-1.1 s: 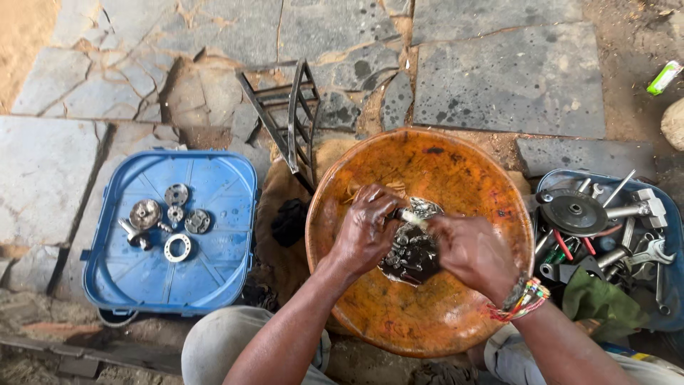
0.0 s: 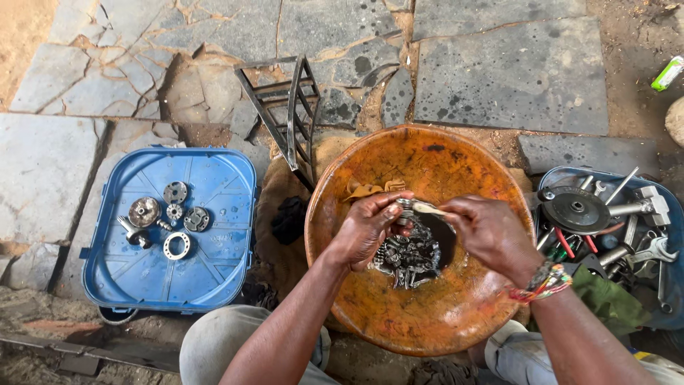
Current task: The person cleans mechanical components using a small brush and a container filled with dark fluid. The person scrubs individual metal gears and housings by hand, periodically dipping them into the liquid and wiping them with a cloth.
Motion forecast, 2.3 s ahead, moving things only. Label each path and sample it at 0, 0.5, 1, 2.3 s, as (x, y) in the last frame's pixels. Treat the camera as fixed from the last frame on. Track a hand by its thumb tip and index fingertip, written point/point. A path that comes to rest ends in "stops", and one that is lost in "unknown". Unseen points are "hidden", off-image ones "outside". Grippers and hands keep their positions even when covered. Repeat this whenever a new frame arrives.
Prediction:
small cleaning brush: (430, 210) (421, 212) (432, 215) (415, 225)
small metal gear: (404, 211) (396, 213) (393, 217) (391, 218)
left hand: (399, 208)/(411, 196) (386, 199)/(402, 194) (379, 201)/(399, 201) (379, 201)/(389, 203)
right hand: (450, 216)/(441, 210) (448, 221)/(435, 214) (453, 225)/(440, 215) (431, 231)/(428, 222)

